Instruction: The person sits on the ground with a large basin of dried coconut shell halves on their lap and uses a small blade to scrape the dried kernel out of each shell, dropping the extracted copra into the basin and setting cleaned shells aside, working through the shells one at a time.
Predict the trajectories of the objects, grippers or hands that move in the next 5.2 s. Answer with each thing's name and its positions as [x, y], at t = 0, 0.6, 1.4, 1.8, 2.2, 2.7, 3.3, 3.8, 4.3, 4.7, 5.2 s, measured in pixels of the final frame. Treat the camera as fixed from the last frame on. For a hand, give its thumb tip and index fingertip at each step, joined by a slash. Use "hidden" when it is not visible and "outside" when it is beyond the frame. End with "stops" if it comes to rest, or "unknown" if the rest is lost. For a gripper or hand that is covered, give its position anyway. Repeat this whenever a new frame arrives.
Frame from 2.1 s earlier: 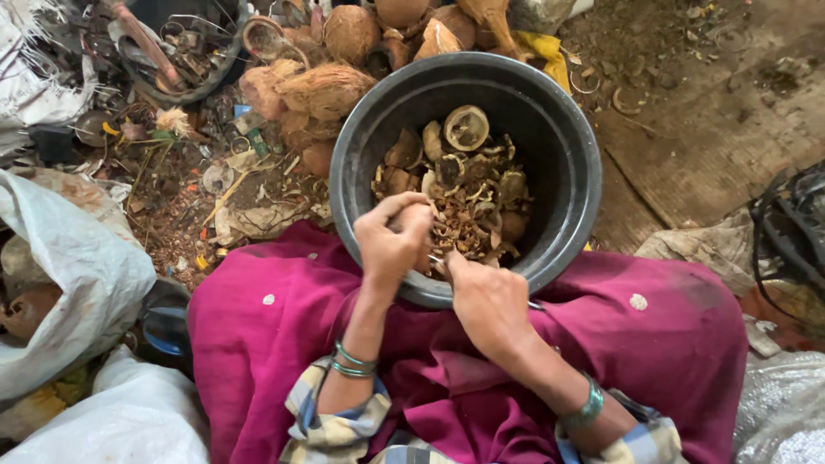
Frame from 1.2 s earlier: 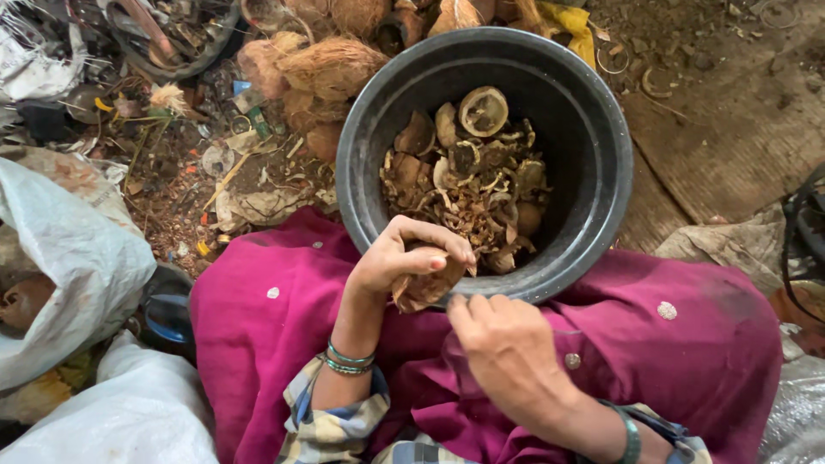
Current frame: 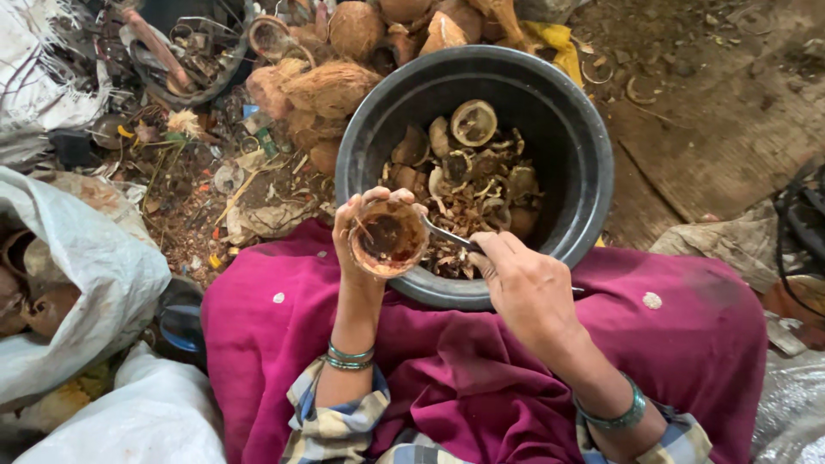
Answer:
small metal scraping blade: [451, 237] [437, 252] [426, 272] [441, 259] [475, 217] [515, 168] [518, 160] [505, 165] [496, 165] [484, 199] [515, 182]
brown coconut shell half: [388, 237] [417, 264] [414, 254] [414, 252] [383, 218] outside outside outside hidden hidden hidden
pale blue sack of shells: [67, 284] [67, 284] [67, 284] [67, 284] [67, 284] [67, 284] [67, 284] outside outside outside outside
left hand: [350, 198]/[383, 192] [383, 209]/[438, 226] [381, 206]/[425, 214] [382, 206]/[424, 211] [319, 192]/[366, 180] [478, 210]/[457, 185] [86, 217]/[48, 222] [162, 253]/[116, 268] outside [104, 293]/[74, 305] [159, 214]/[145, 237]
right hand: [474, 260]/[477, 244] [469, 270]/[459, 260] [451, 284]/[454, 274] [469, 275]/[464, 270] [501, 235]/[506, 226] [537, 186]/[543, 175] [537, 174]/[548, 166] [520, 176]/[528, 161] [515, 178]/[522, 162] [502, 211]/[506, 202] [536, 199]/[545, 188]

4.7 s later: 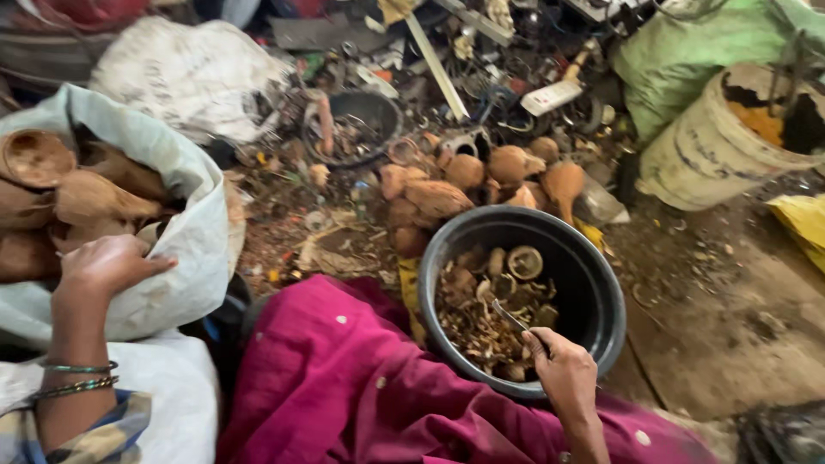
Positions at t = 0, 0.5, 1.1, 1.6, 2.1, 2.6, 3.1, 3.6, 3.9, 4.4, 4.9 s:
small metal scraping blade: [513, 320] [541, 318] [563, 318] [560, 318] [565, 317] [563, 322] [559, 328] [565, 329] [560, 326] [573, 315] [581, 312]
pale blue sack of shells: [97, 217] [220, 244] stops
large fibrous coconut husk: [438, 198] [438, 198] [438, 198] [413, 180] [398, 223] [400, 240] [396, 272] stops
small pointed coconut husk: [398, 179] [398, 179] [398, 179] [374, 186] [307, 212] [307, 212] [292, 219] stops
fibrous coconut shell half: hidden hidden hidden hidden [416, 177] [416, 177] [416, 177] [416, 177] [415, 179] [474, 234] [547, 322]
left hand: [180, 258]/[144, 257] [268, 221]/[244, 232] [460, 234]/[464, 186] [439, 199]/[418, 170] [381, 213]/[395, 204] [422, 241]/[398, 232] [345, 201]/[318, 192] [453, 180]/[438, 160] [435, 183]/[427, 176] [474, 257]/[479, 242] [529, 355]/[494, 280]
right hand: [526, 334]/[528, 330] [555, 337]/[562, 332] [576, 337]/[588, 337] [571, 336]/[582, 336] [577, 333]/[585, 333] [575, 338]/[585, 336] [573, 343]/[582, 341] [579, 345]/[588, 345] [573, 344]/[583, 344] [567, 332]/[572, 330] [555, 332]/[546, 319]

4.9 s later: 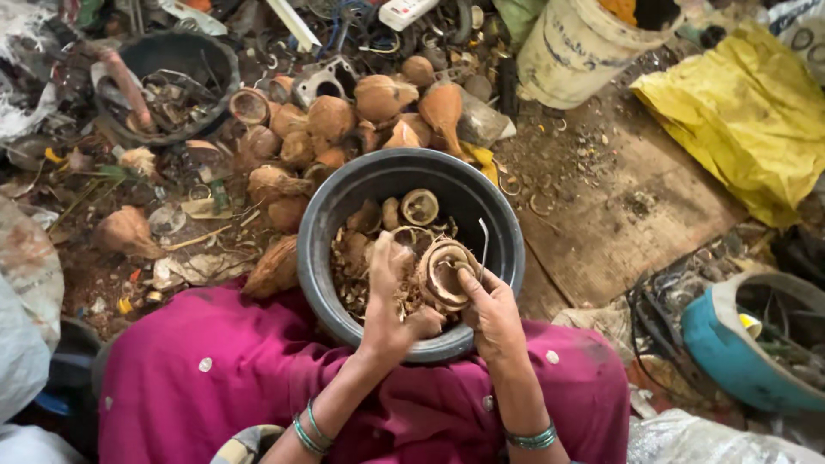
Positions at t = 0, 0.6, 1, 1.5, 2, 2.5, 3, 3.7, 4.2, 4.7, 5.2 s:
small metal scraping blade: [485, 245] [432, 264] [395, 326] [401, 328] [390, 309] [427, 282] [428, 282] [430, 282] [425, 300] [420, 304] [420, 282]
fibrous coconut shell half: [449, 275] [387, 283] [368, 284] [380, 292] [351, 273] [349, 274] hidden hidden hidden hidden hidden
cup-shaped dried coconut kernel: [449, 276] [387, 285] [373, 285] [386, 298] [376, 258] [395, 265] stops
reddish-rimmed coconut shell half: [249, 107] [249, 107] [249, 107] [249, 107] [249, 107] [249, 107] [249, 107] [249, 107] [251, 111] [252, 114] [263, 164]
left hand: [438, 314]/[386, 243] [331, 259]/[380, 249] [332, 247]/[371, 250] [362, 249]/[400, 261] [319, 245]/[346, 242] [307, 238]/[350, 232] outside [278, 183]/[254, 161] [271, 111]/[262, 88] [261, 122]/[252, 91] [246, 157]/[257, 147]
right hand: [464, 272]/[454, 260] [438, 291]/[431, 283] [418, 336]/[415, 324] [426, 335]/[422, 329] [418, 328]/[412, 324] [442, 295]/[446, 290] [442, 296]/[448, 288] [439, 297]/[447, 293] [435, 316]/[444, 310] [430, 319]/[440, 316] [431, 298]/[437, 295]

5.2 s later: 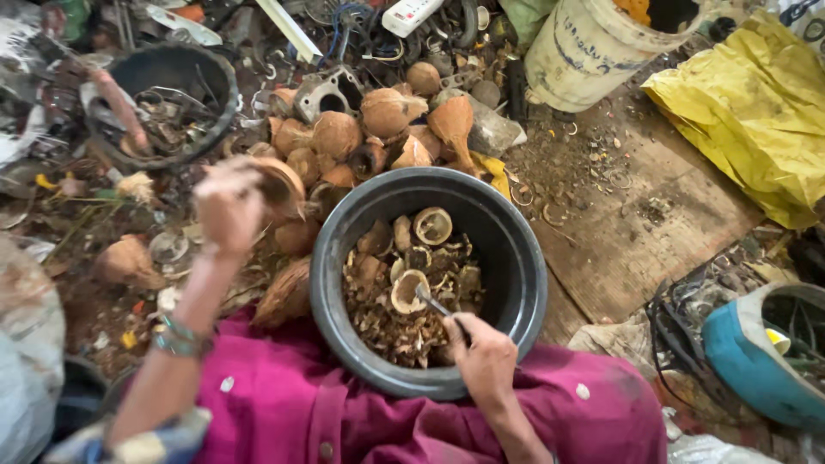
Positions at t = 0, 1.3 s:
small metal scraping blade: [434, 304] [462, 289]
reddish-rimmed coconut shell half: [268, 188] [436, 341]
left hand: [249, 179]/[260, 169] [394, 304]/[436, 300]

